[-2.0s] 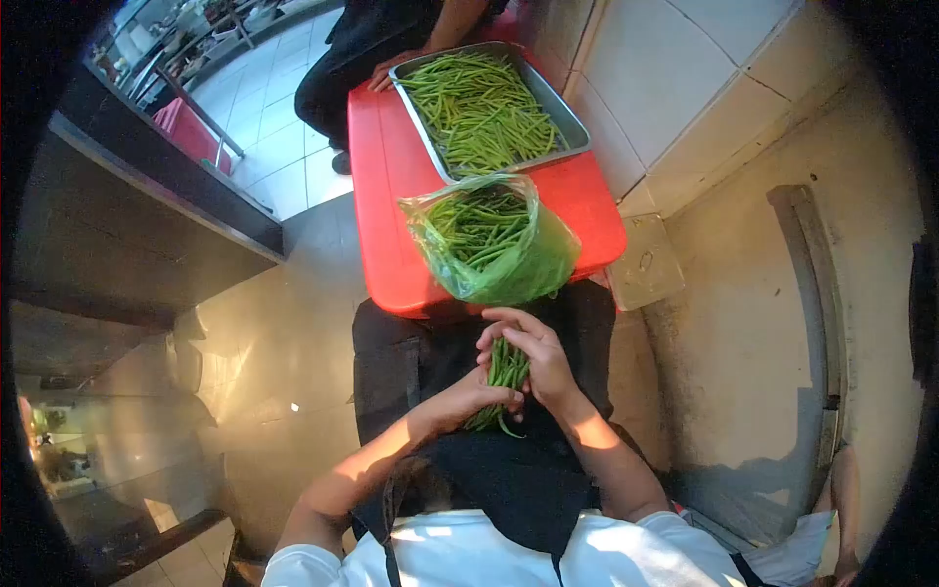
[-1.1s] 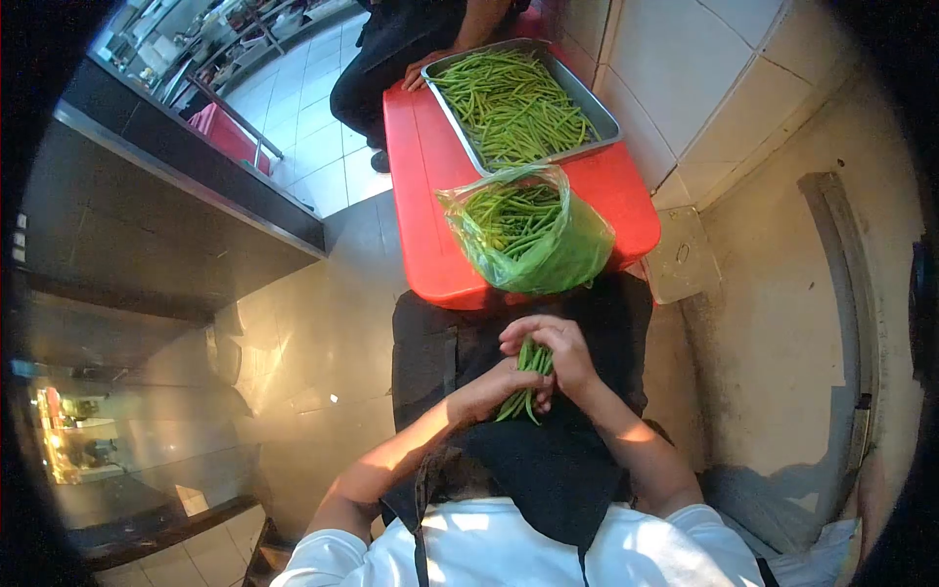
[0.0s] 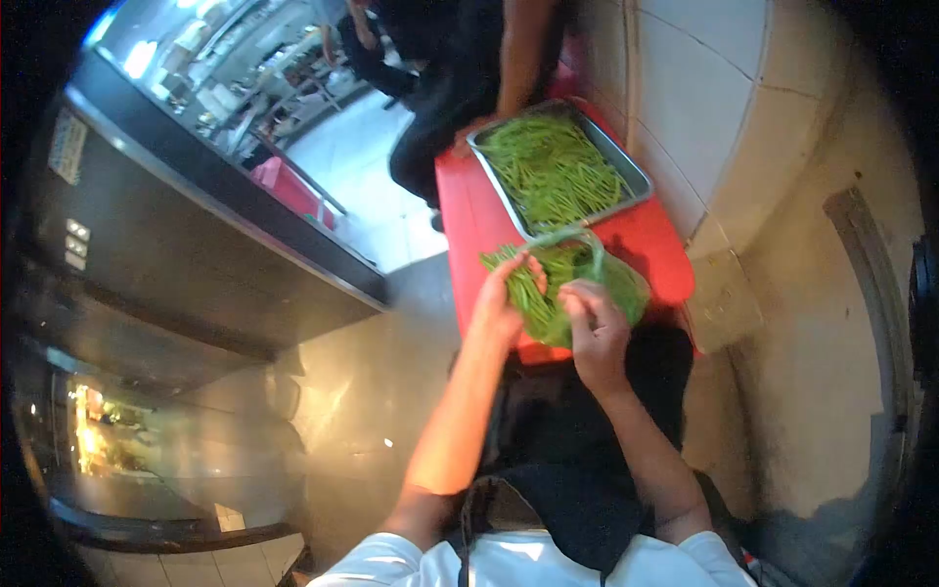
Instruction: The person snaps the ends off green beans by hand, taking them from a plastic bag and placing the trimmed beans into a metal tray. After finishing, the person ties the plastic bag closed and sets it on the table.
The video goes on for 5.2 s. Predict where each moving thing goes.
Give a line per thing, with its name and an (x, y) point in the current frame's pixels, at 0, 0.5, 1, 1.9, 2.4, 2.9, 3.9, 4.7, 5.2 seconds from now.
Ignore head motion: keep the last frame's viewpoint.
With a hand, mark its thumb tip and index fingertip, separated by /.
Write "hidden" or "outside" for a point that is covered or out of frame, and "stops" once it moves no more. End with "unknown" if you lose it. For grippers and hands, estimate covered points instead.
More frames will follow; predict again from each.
bunch of green beans: (522, 289) (543, 289) (538, 276) (539, 274) (540, 276) (538, 270) (548, 279) (537, 273) (536, 275)
left hand: (518, 258)/(527, 257) (545, 255)/(559, 255) (531, 238)/(549, 236) (549, 255)/(555, 240) (543, 261)/(540, 237) (540, 257)/(539, 225) (551, 268)/(549, 257) (539, 254)/(533, 245) (536, 253)/(529, 242)
right hand: (572, 299)/(570, 292) (553, 266)/(553, 265) (546, 265)/(551, 259) (553, 265)/(551, 248) (552, 266)/(550, 252) (547, 272)/(544, 267) (560, 257)/(560, 259) (550, 266)/(558, 269) (554, 258)/(562, 264)

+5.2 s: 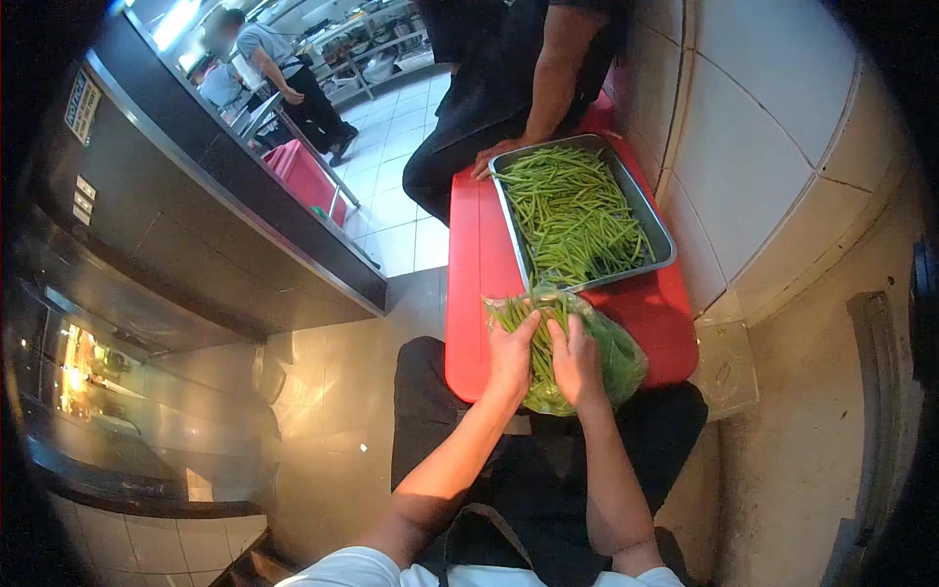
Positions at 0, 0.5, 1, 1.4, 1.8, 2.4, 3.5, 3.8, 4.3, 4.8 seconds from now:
bunch of green beans: (531, 336) (527, 336) (539, 353) (536, 353) (533, 351) (545, 355) (551, 355) (544, 347) stops
left hand: (535, 313)/(531, 299) (532, 312)/(528, 299) (547, 335)/(549, 326) (547, 333)/(547, 321) (543, 332)/(542, 320) (560, 337)/(560, 326) (567, 336)/(566, 322) (555, 330)/(555, 319) stops
right hand: (553, 322)/(561, 327) (545, 328)/(555, 333) (554, 323)/(564, 325) (551, 325)/(564, 323) (557, 332)/(566, 321) (564, 318)/(562, 317) (572, 316)/(568, 302) (564, 321)/(562, 313) stops

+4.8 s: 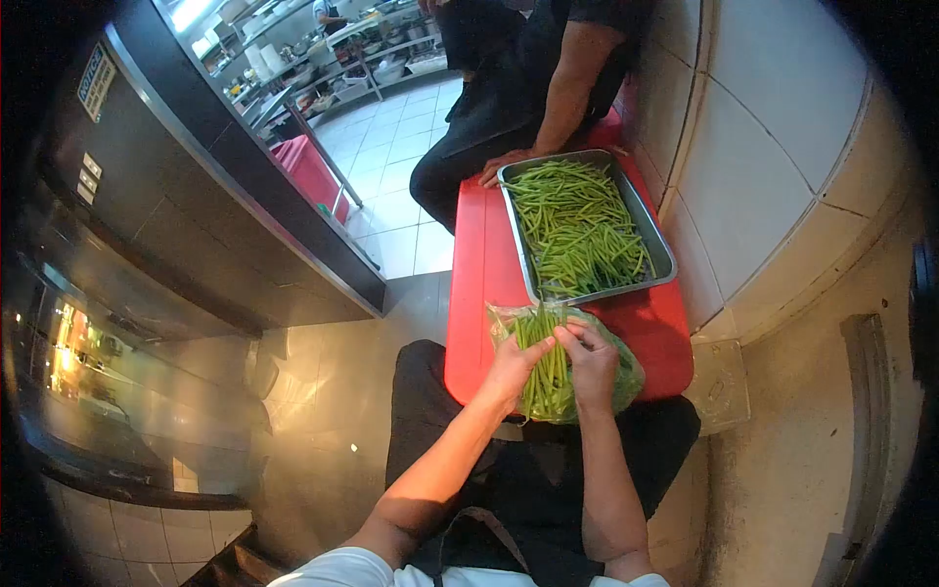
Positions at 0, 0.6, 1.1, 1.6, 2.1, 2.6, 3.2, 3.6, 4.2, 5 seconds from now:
bunch of green beans: (541, 360) (537, 357) (521, 355) (508, 356) (499, 354) (496, 359) (509, 363) (508, 364) (499, 356) (500, 362)
left hand: (552, 338)/(553, 328) (550, 337)/(553, 328) (544, 341)/(544, 335) (534, 346)/(536, 338) (524, 345)/(525, 341) (523, 352)/(522, 350) (537, 352)/(539, 352) (542, 354)/(542, 350) (529, 348)/(528, 345) (531, 354)/(530, 350)
right hand: (562, 331)/(563, 326) (560, 330)/(558, 324) (567, 333)/(563, 329) (565, 336)/(560, 340) (557, 337)/(557, 336) (566, 343)/(560, 340) (550, 344)/(548, 343) (562, 338)/(559, 342) (550, 341)/(551, 347) (559, 334)/(557, 328)

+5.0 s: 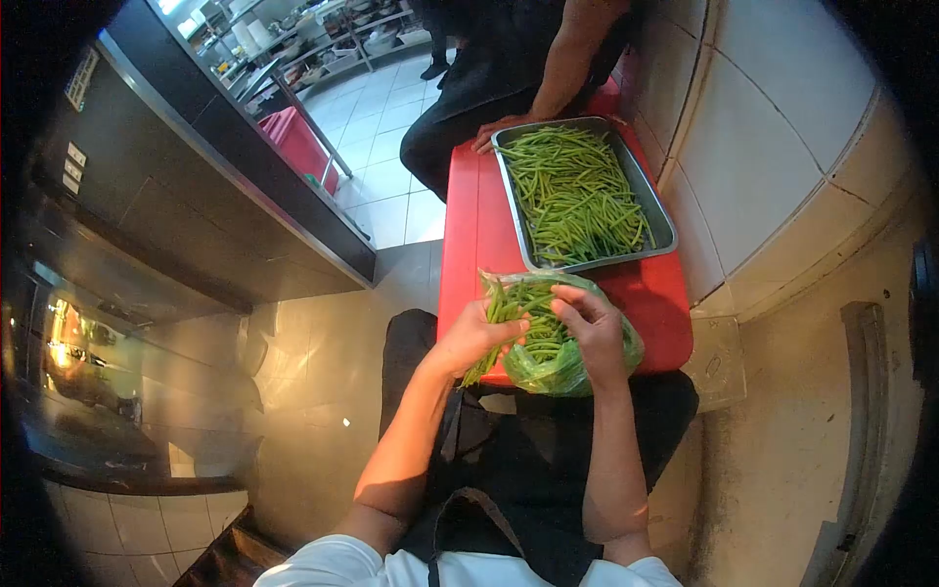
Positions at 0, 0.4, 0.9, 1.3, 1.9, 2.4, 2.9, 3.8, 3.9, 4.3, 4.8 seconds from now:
bunch of green beans: (494, 332) (509, 334) (512, 339) (486, 324) (508, 329) (498, 310) (530, 318) (492, 311) (490, 308) (477, 302) (488, 311)
left hand: (528, 323)/(527, 319) (543, 328)/(540, 324) (548, 332)/(546, 325) (519, 309)/(517, 312) (537, 307)/(537, 312) (531, 301)/(527, 307) (564, 318)/(568, 312) (517, 288)/(523, 286) (513, 286)/(522, 289) (489, 271)/(500, 273) (488, 276)/(500, 279)
right hand: (557, 303)/(555, 296) (552, 311)/(552, 316) (567, 311)/(558, 316) (554, 307)/(557, 319) (550, 308)/(545, 308) (580, 301)/(577, 302) (570, 297)/(568, 298) (533, 305)/(531, 304) (537, 299)/(531, 306) (550, 312)/(547, 311) (546, 313)/(538, 313)

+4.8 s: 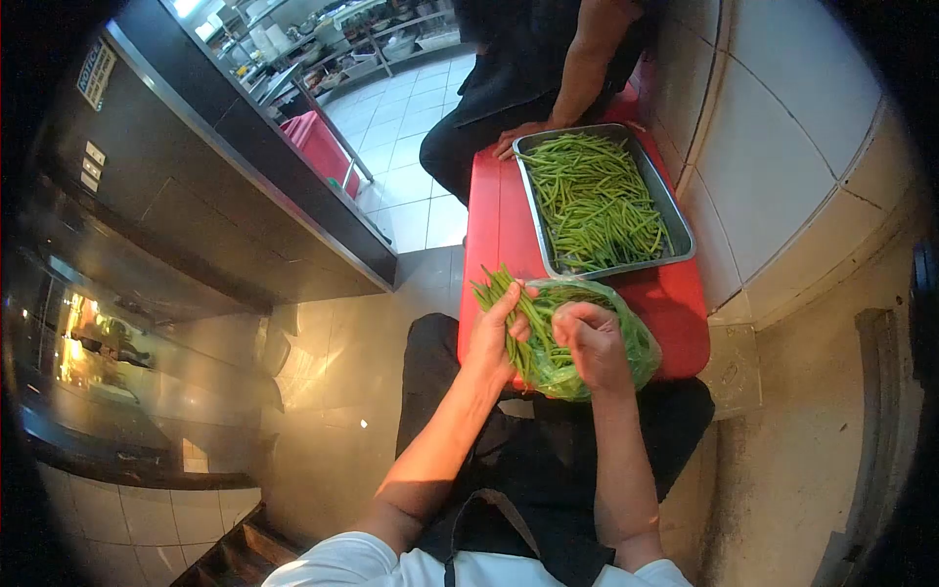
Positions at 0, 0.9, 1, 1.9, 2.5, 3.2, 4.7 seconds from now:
bunch of green beans: (509, 316) (502, 305) (503, 307) (509, 312) (532, 329) (475, 302) (493, 309)
left hand: (510, 281)/(522, 284) (517, 284)/(527, 282) (516, 283)/(525, 282) (520, 289)/(530, 283) (544, 302)/(548, 289) (483, 274)/(497, 271) (483, 271)/(496, 269)
right hand: (566, 318)/(559, 318) (548, 319)/(554, 316) (547, 320)/(555, 318) (539, 325)/(543, 324) (555, 315)/(552, 324) (541, 327)/(546, 325) (543, 320)/(544, 312)

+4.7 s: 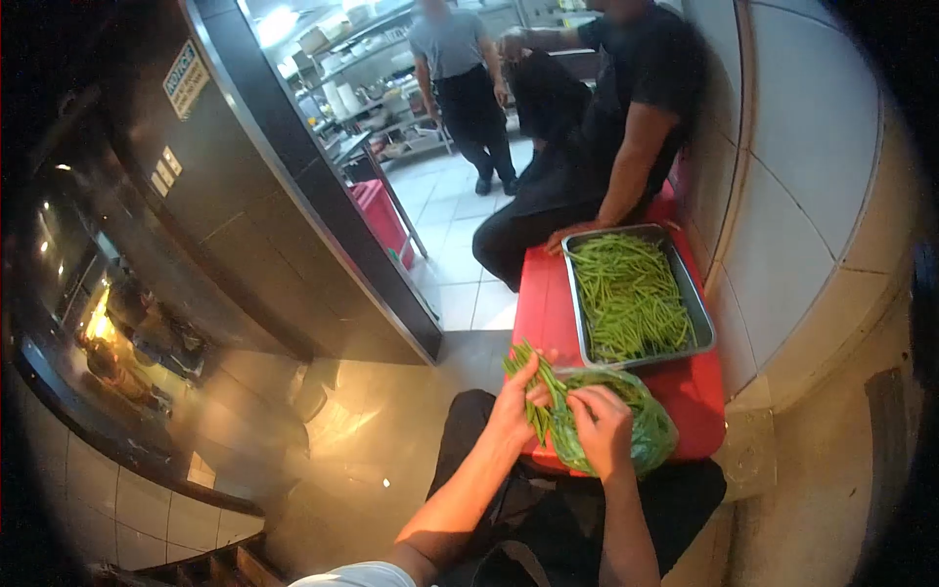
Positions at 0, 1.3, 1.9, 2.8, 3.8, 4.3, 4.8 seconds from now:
bunch of green beans: (534, 387) (570, 417) (537, 398) (556, 409) stops
left hand: (529, 355)/(540, 354) (584, 398)/(588, 397) (548, 370)/(559, 371) (576, 386)/(584, 377) (575, 385)/(590, 386) (572, 386)/(589, 389) (571, 387)/(579, 389)
right hand: (576, 400)/(577, 393) (603, 388)/(598, 386) (598, 407)/(601, 405) (568, 405)/(568, 407) (574, 396)/(573, 399) stops

